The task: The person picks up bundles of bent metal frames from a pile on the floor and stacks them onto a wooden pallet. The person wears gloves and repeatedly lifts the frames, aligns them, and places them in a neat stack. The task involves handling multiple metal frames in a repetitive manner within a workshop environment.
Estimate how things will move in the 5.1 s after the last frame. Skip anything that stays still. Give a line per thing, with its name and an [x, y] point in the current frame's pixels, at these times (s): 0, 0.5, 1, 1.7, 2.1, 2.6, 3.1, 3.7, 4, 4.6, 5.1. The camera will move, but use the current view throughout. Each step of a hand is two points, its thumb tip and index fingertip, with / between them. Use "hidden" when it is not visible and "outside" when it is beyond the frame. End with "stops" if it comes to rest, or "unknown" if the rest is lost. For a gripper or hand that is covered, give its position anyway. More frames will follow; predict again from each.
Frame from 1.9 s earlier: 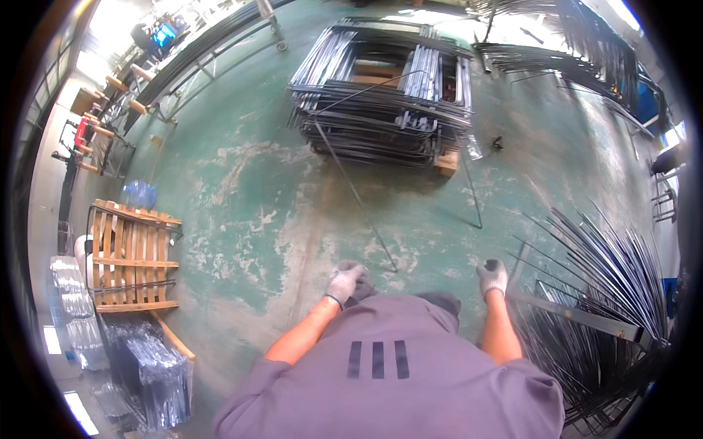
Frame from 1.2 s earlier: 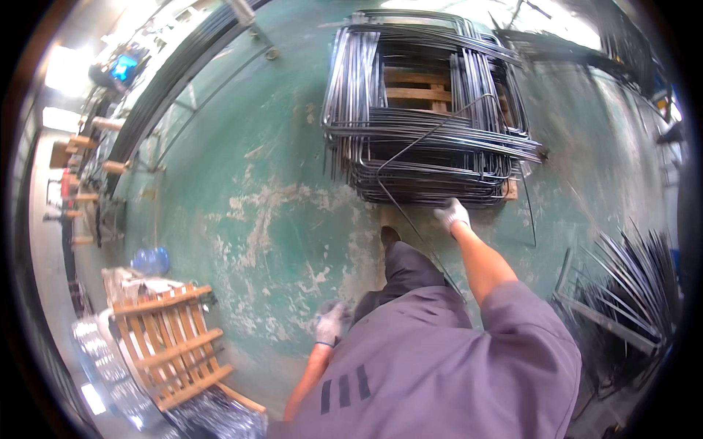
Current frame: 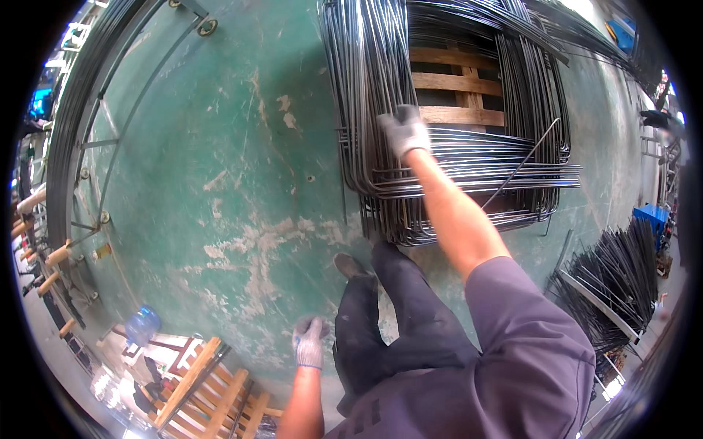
bundle of U-shaped metal frames: [362, 99] [342, 110] [363, 127] [359, 248] [457, 367] [560, 430] [587, 399] [611, 365] [616, 342] [633, 330] [645, 316]
left hand: [317, 320]/[317, 316] [353, 152]/[345, 152] [363, 184]/[359, 171] [378, 308]/[382, 285] [414, 364]/[444, 340] [591, 436]/[602, 424] [605, 405]/[608, 404] [619, 370]/[620, 367] [617, 359]/[622, 356] [631, 336]/[636, 330] [628, 337]/[634, 330]
right hand: [381, 119]/[400, 110] [428, 187]/[447, 170] [457, 183]/[464, 180] [355, 286]/[356, 271] [431, 381]/[432, 367] outside [560, 410]/[567, 402] [595, 372]/[598, 370] [599, 352]/[600, 351] [632, 330]/[637, 332] [643, 318]/[646, 321]

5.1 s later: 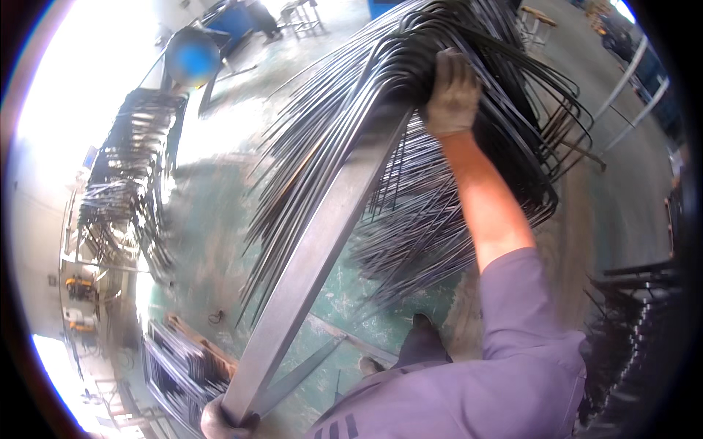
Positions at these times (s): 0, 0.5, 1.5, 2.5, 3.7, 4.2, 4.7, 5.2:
bundle of U-shaped metal frames: [428, 71] [452, 74] hidden hidden hidden hidden hidden hidden
bundle of U-shaped metal frames: hidden hidden outside [204, 438] outside hidden hidden hidden
left hand: [244, 416]/[227, 400] [262, 413]/[230, 401] outside outside outside unknown
right hand: [435, 79]/[442, 52] [449, 95]/[469, 67] [273, 387]/[269, 374] [222, 427]/[212, 418] outside outside outside outside

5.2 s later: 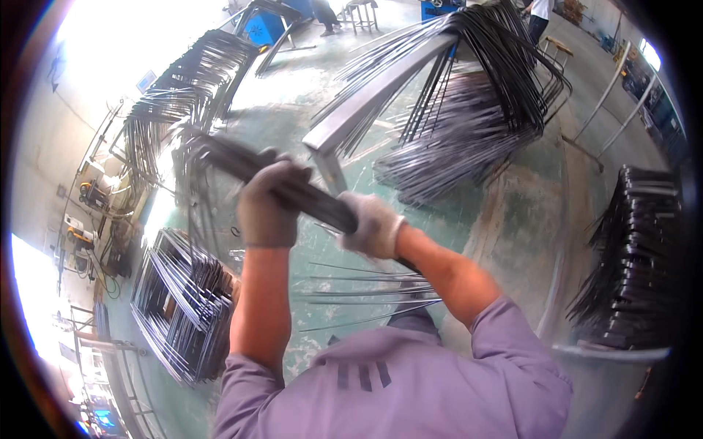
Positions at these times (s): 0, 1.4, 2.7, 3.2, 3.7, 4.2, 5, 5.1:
bundle of U-shaped metal frames: [179, 288] [179, 288] [175, 281] [170, 270] [146, 257] [110, 253] [224, 261] [242, 269]
left hand: [283, 169]/[280, 152] [192, 294]/[194, 293] [182, 294]/[183, 307] [187, 288]/[188, 291] [174, 296]/[174, 299] [133, 324]/[135, 326] [140, 352]/[139, 348] [132, 334]/[133, 333]
right hand: [343, 236]/[341, 215] [177, 255]/[172, 247] [181, 276]/[191, 272] [176, 284]/[179, 288] [148, 274]/[151, 275] [106, 261]/[106, 264] [137, 302]/[141, 298] [141, 305]/[144, 301]

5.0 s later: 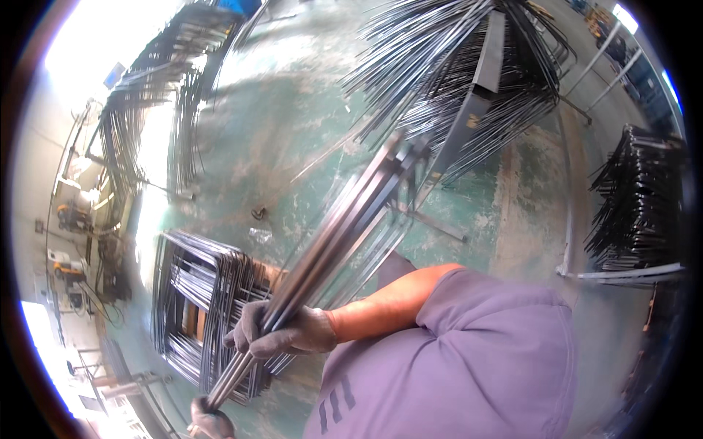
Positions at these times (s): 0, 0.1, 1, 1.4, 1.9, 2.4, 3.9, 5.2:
bundle of U-shaped metal frames: [330, 241] [369, 244] hidden hidden hidden hidden hidden hidden
bundle of U-shaped metal frames: [205, 246] [205, 246] [205, 246] [205, 246] [205, 246] [202, 245] [182, 274] [380, 160]
left hand: [210, 401]/[206, 397] [194, 383]/[195, 382] [391, 237]/[395, 222] [332, 367]/[330, 365] [276, 346]/[273, 344] [257, 309]/[258, 309] [174, 269]/[177, 265] [441, 100]/[431, 102]
right hand: [254, 352]/[259, 342] [287, 358]/[290, 347] [420, 99]/[418, 90] [331, 241]/[334, 231] [279, 243]/[283, 218] [209, 259]/[208, 233] [192, 327]/[197, 308] [420, 251]/[395, 232]

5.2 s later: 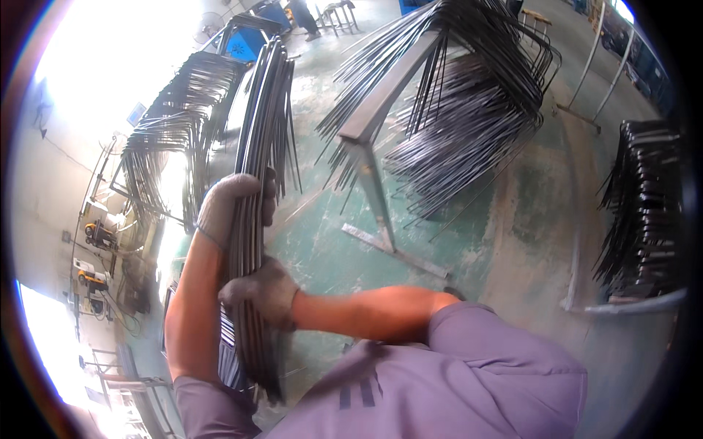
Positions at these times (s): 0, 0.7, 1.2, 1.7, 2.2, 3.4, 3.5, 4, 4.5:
bundle of U-shaped metal frames: [248, 225] [505, 69] hidden hidden hidden hidden hidden hidden hidden
bundle of U-shaped metal frames: hidden hidden [198, 377] [198, 377] [198, 377] [214, 385] [213, 383] [194, 394] [174, 399]
left hand: [255, 181]/[270, 177] [489, 254]/[491, 241] [386, 405]/[383, 402] outside outside outside outside outside [165, 415]/[173, 404]
right hand: [228, 292]/[227, 278] [539, 106]/[541, 93] [402, 313]/[395, 305] [386, 321]/[390, 319] [254, 382]/[254, 374] [216, 400]/[226, 395] [216, 396]/[224, 397] [205, 414]/[207, 413] [195, 433]/[195, 426]

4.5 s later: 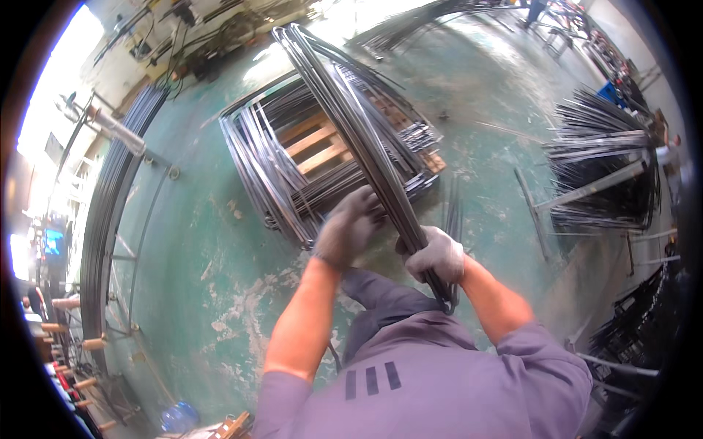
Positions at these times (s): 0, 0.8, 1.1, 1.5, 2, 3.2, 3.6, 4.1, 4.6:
bundle of U-shaped metal frames: [379, 176] [591, 203] [615, 180] [649, 186] [642, 199] hidden hidden hidden hidden
bundle of U-shaped metal frames: hidden hidden hidden hidden hidden [385, 212] [364, 219] [389, 249] [479, 314]
left hand: [354, 194]/[385, 183] [624, 185]/[623, 177] [638, 182]/[638, 178] [657, 205]/[653, 198] [602, 237]/[597, 236] [469, 314]/[461, 318] [474, 304]/[468, 309] [451, 323]/[446, 325] [447, 339]/[445, 326]
right hand: [409, 268]/[402, 252] [595, 281]/[597, 268] [611, 257]/[617, 247] [633, 250]/[636, 250] [613, 247]/[620, 250] [447, 219]/[429, 201] [379, 224]/[365, 212] [401, 248]/[398, 246] [483, 316]/[478, 314]

